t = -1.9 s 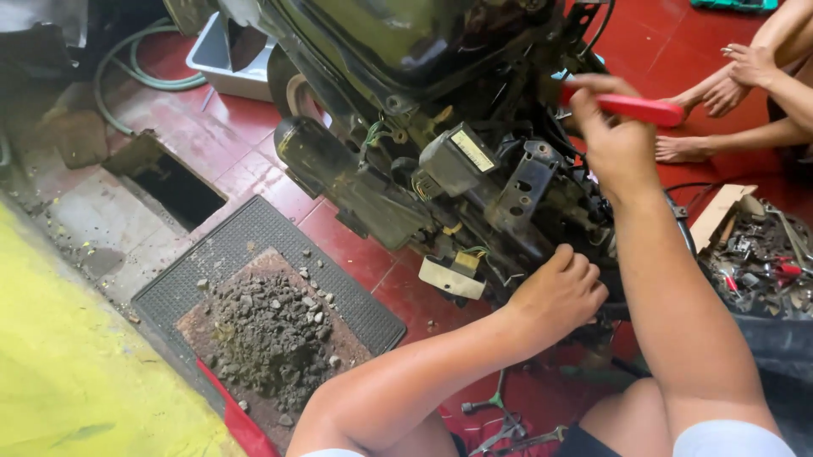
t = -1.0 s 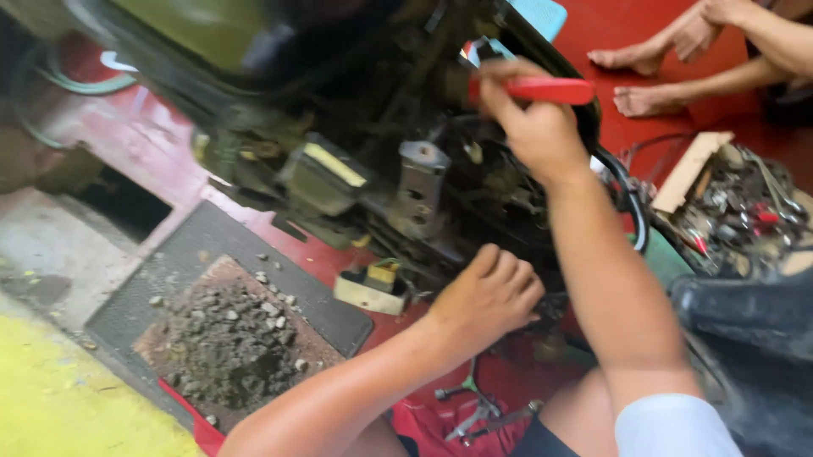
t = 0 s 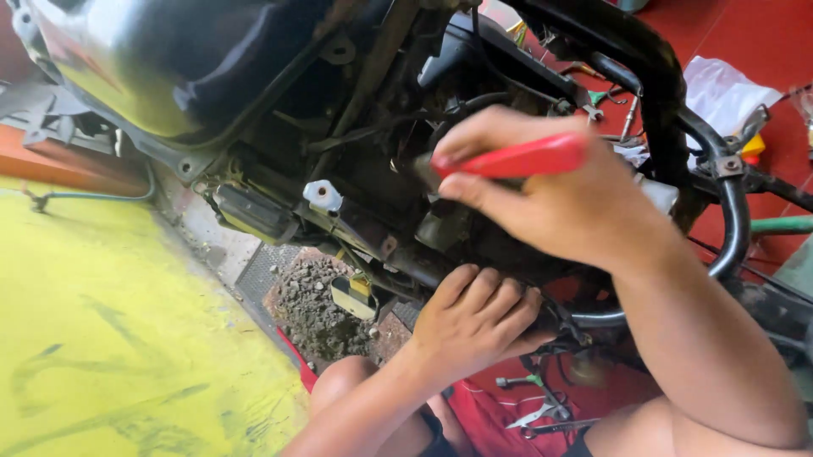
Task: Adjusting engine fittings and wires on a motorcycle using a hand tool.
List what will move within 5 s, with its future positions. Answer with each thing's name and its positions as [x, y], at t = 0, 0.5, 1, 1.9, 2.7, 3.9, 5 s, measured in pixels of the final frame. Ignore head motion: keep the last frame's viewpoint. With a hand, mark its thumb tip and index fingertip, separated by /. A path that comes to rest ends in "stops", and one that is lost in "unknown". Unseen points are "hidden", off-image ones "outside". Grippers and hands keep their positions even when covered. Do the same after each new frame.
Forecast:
red-handled paintbrush: [502, 161] [453, 199] [507, 134] [400, 187] [378, 207] [396, 201] [408, 209]
left hand: [550, 321]/[535, 282] [562, 308]/[541, 281] [563, 306]/[550, 267] [553, 316]/[532, 286] [555, 319]/[530, 278] [558, 310]/[529, 280] [555, 316]/[528, 288]
right hand: [451, 192]/[446, 158] [445, 198]/[423, 173] [473, 156]/[480, 142] [385, 197]/[377, 179] [402, 201]/[392, 188] [395, 210]/[386, 193] [398, 225]/[380, 190]

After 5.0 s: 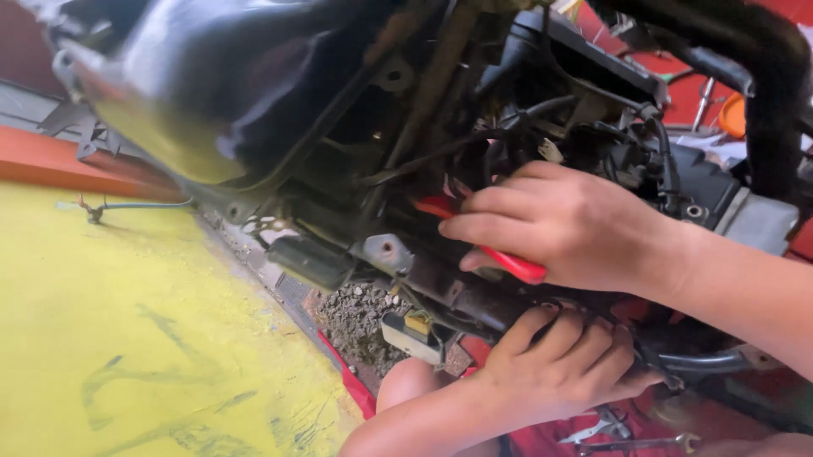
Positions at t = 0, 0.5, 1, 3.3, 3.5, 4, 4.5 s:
red-handled paintbrush: [483, 244] [490, 287] [521, 271] hidden outside outside hidden
left hand: [659, 358]/[622, 325] [637, 378]/[625, 337] [637, 393]/[625, 347] [647, 367]/[643, 346] [651, 362]/[651, 344] [637, 362]/[639, 345] [654, 382]/[645, 347]
right hand: [471, 261]/[450, 225] [491, 250]/[473, 236] [537, 283]/[500, 241] unknown

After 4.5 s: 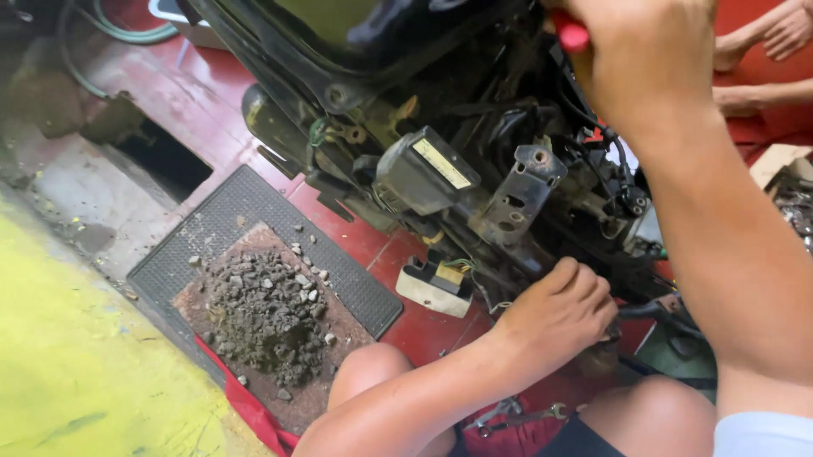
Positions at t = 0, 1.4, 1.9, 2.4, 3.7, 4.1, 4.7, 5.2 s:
red-handled paintbrush: hidden [528, 33] [401, 169] [555, 176] [500, 298] [465, 312] [562, 312] [647, 276]
left hand: [601, 318]/[596, 293] [605, 325]/[602, 302] [611, 320]/[610, 304] [609, 338]/[608, 314] [602, 330]/[599, 313] [609, 306]/[628, 288] [584, 403]/[589, 367] [603, 419]/[597, 385]

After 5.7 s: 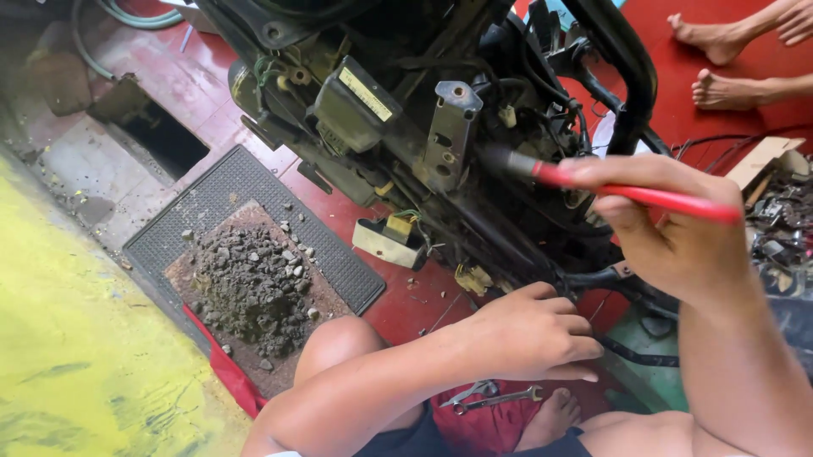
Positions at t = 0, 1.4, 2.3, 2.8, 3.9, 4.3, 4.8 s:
red-handled paintbrush: [610, 187] [551, 186] [542, 45] [547, 45] [553, 43] [532, 38] [531, 30]
white electrical module with yellow connector: [387, 242] [386, 264] [400, 266] [394, 264] [409, 270] [405, 268] [389, 267]
left hand: [585, 371]/[583, 346] [373, 228]/[377, 243] [394, 223]/[402, 236] [397, 226]/[404, 241] [414, 239]/[420, 249] [416, 240]/[421, 250] [419, 244]/[416, 259]
right hand: [587, 205]/[572, 189] [522, 166]/[521, 173] [529, 49]/[531, 56] [538, 44]/[547, 49] [518, 69]/[526, 70] [492, 62]/[504, 62] [508, 44]/[513, 51]

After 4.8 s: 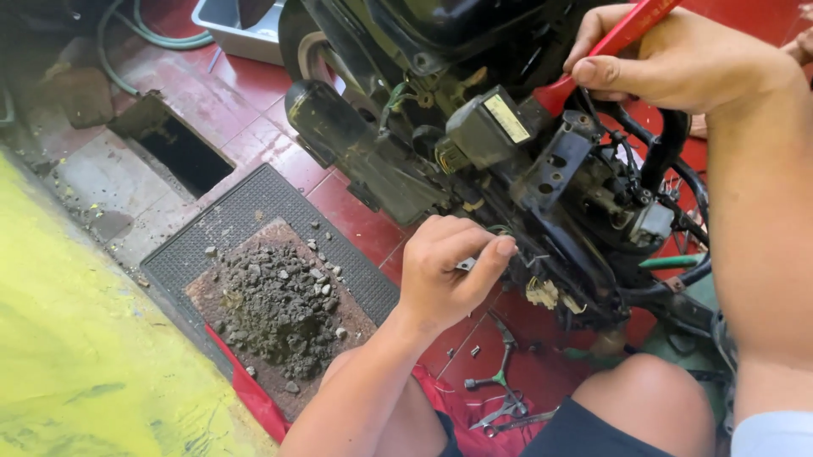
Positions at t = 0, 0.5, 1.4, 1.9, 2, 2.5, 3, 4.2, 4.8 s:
red-handled paintbrush: [600, 53] [584, 46] [521, 54] [564, 69] [592, 52] [641, 264] [674, 199] [632, 231] [651, 261]
white electrical module with yellow connector: [470, 263] [473, 260] [477, 268] [430, 249] [430, 249] [457, 252] [475, 262] [480, 262] [471, 270]
left hand: [508, 240]/[501, 254] [511, 239]/[501, 251] [527, 252]/[510, 260] [565, 286]/[544, 277] [562, 277]/[543, 272] [486, 218]/[487, 228] [495, 236]/[499, 246] [498, 233]/[501, 244] [499, 245]/[501, 257]
right hand: [578, 64]/[579, 72] [558, 54]/[558, 54] [471, 70]/[494, 54] [515, 93]/[519, 70] [589, 82]/[588, 50] [602, 260]/[605, 245] [628, 211]/[625, 193] [597, 225]/[613, 216] [612, 270]/[612, 256]

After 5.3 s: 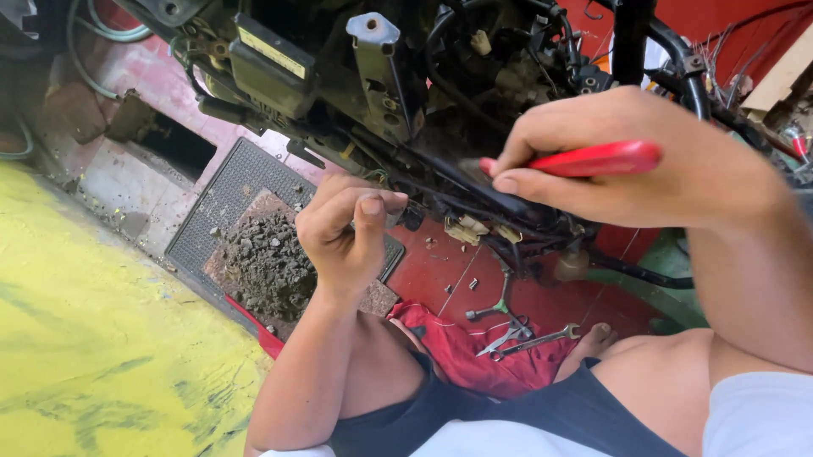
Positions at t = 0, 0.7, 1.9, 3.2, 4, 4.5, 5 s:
red-handled paintbrush: [559, 165] [576, 158] [655, 112] [683, 79] [707, 48] [685, 53] [668, 63]
white electrical module with yellow connector: [390, 218] [388, 225] [361, 188] stops
left hand: [379, 194]/[400, 202] [375, 198]/[397, 207] [597, 218]/[584, 197] [607, 208]/[594, 188] [578, 243]/[573, 203] [574, 243]/[580, 198] [570, 238]/[579, 191]
right hand: [510, 183]/[506, 171] [543, 183]/[525, 182] [635, 126]/[630, 117] [656, 84]/[651, 90] [644, 53]/[662, 79] [626, 61]/[640, 74] [619, 71]/[635, 81]

